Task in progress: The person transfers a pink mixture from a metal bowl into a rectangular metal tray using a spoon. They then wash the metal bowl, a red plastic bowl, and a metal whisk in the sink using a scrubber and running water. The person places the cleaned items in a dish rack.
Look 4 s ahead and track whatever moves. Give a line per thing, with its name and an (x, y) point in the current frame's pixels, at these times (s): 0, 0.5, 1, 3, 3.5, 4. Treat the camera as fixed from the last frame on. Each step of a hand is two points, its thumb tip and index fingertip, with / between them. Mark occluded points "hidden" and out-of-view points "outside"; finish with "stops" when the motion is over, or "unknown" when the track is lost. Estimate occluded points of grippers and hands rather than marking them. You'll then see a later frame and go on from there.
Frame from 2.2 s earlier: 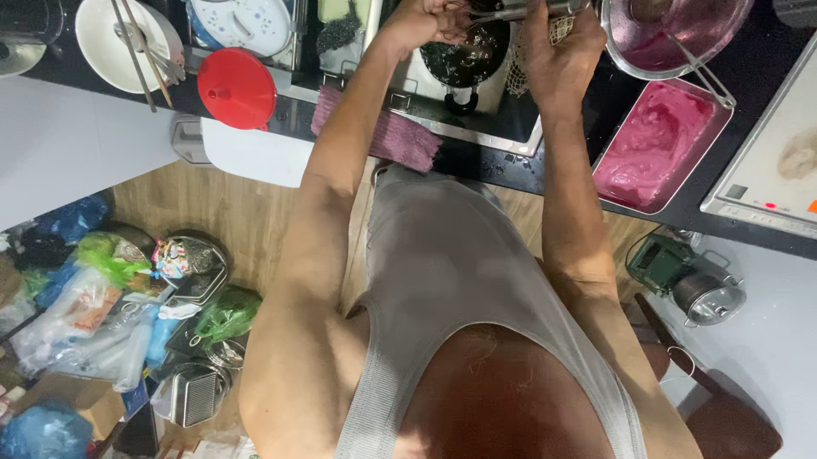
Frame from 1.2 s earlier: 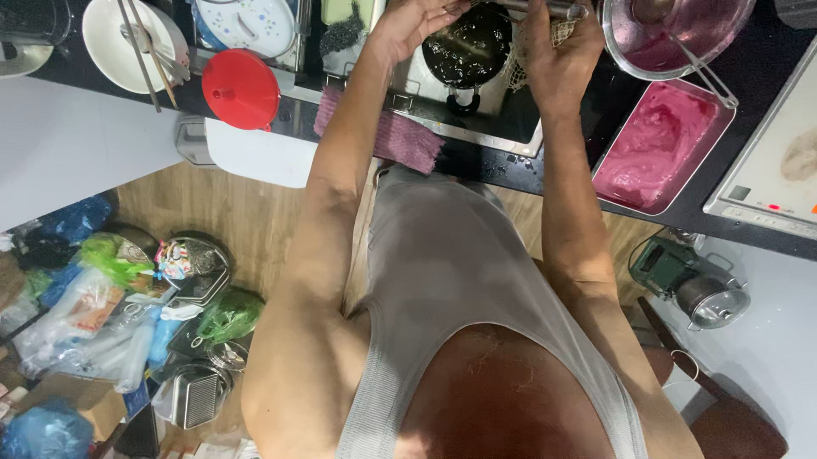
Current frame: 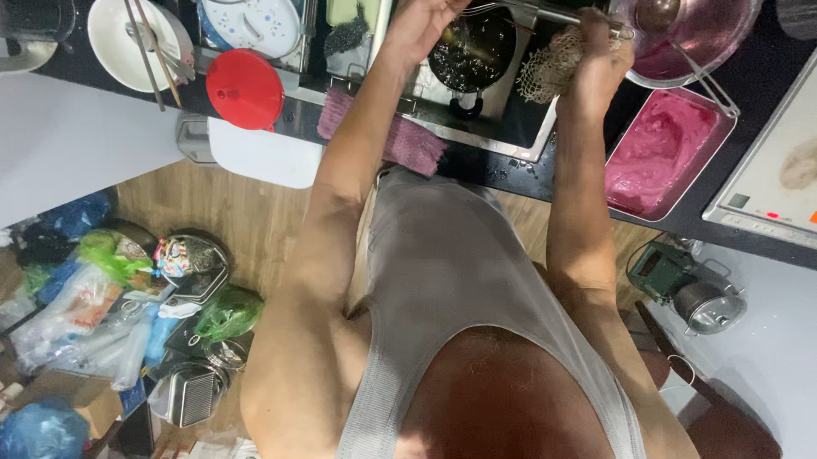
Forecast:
metal whisk: (536, 13) (538, 21) (547, 30) hidden hidden hidden
beige mesh scrubber: (550, 66) (560, 71) (564, 86) (461, 92) (460, 97) (476, 86)
right hand: (592, 17)/(599, 7) (606, 22)/(587, 30) (607, 44)/(597, 53) (453, 61)/(461, 66) (453, 70)/(460, 74) (467, 69)/(474, 65)

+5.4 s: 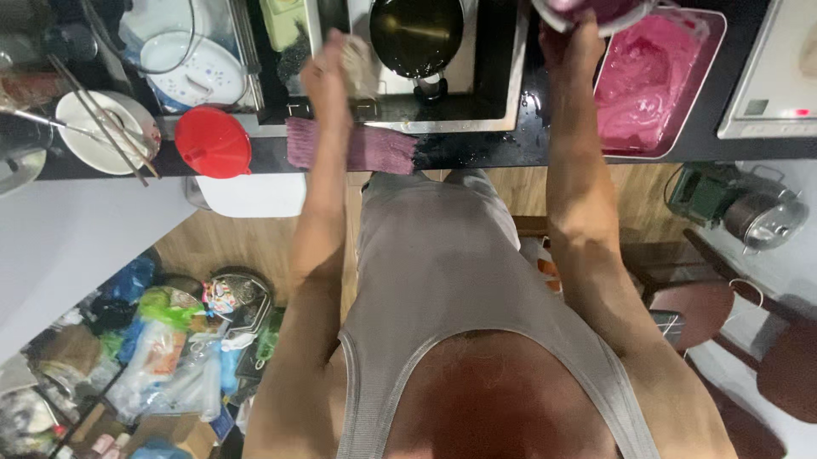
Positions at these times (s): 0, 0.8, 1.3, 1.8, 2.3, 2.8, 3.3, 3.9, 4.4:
beige mesh scrubber: (356, 64) (374, 94) (385, 111) (373, 105) (385, 95) (368, 59) (407, 51) (410, 21) (402, 22)
round metal bowl: (595, 6) (424, 36) (412, 42) (407, 48) (414, 40) (419, 27) stops
metal ladle: (434, 79) (434, 79) (434, 79) (375, 26) (388, 15) (398, 21) (346, 32) (326, 39) (316, 51)
right hand: (588, 5)/(570, 5) (458, 61)/(450, 60) (450, 63)/(445, 59) (481, 4)/outside (463, 30)/(475, 2) (446, 59)/(457, 49) (417, 55)/(415, 62) (422, 60)/(412, 60) (444, 76)/(432, 78)

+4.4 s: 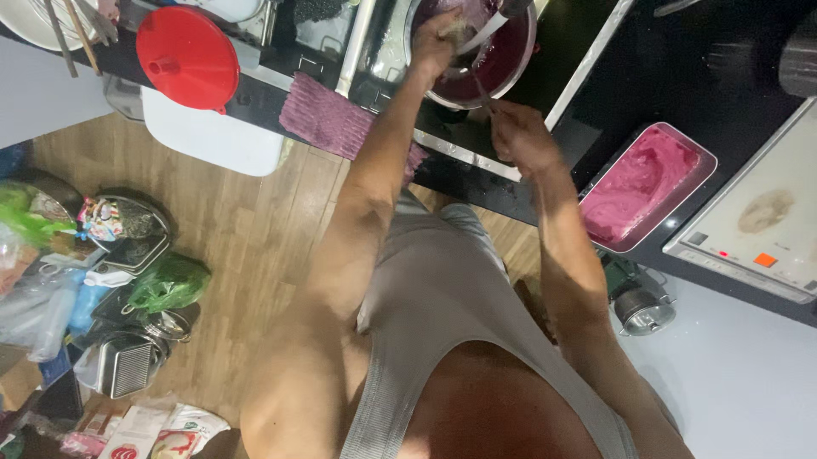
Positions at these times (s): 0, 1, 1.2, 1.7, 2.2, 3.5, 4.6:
beige mesh scrubber: (457, 31) (454, 14) (440, 17) hidden hidden hidden (474, 70)
metal ladle: (479, 79) (475, 49) (459, 44) (451, 52) (407, 69) (408, 68) (393, 70)
left hand: (452, 43)/(455, 12) (447, 25)/(454, 11) (442, 20)/outside (463, 50)/(468, 43) (459, 66)/(466, 36) (465, 21)/(456, 6) (449, 62)/(458, 79)
right hand: (496, 116)/(481, 111) (496, 113)/(481, 91) (467, 103)/(460, 94) (480, 60)/(473, 67) (468, 33)/(466, 37) (459, 84)/(463, 83) (484, 13)/(483, 20)

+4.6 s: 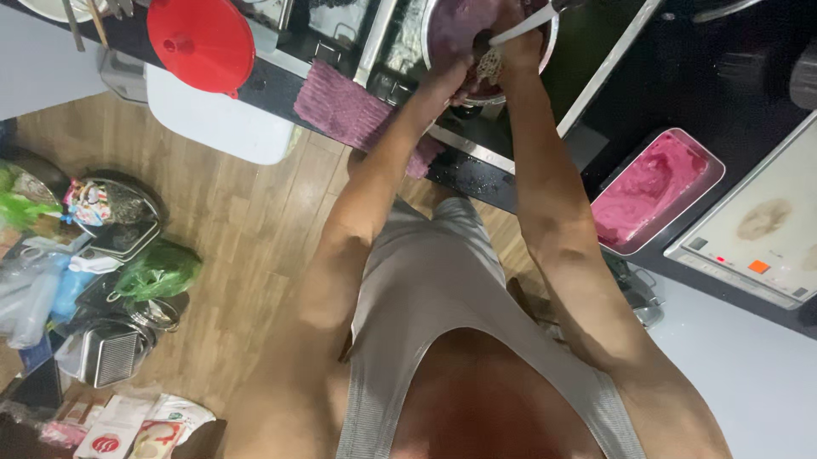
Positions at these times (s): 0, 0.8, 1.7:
beige mesh scrubber: (489, 66) (490, 29) hidden
left hand: (467, 57)/(475, 75) (481, 66)/(483, 67) (480, 89)/(481, 83)
right hand: (504, 9)/(501, 15) (486, 20)/(486, 21) (494, 31)/(502, 27)

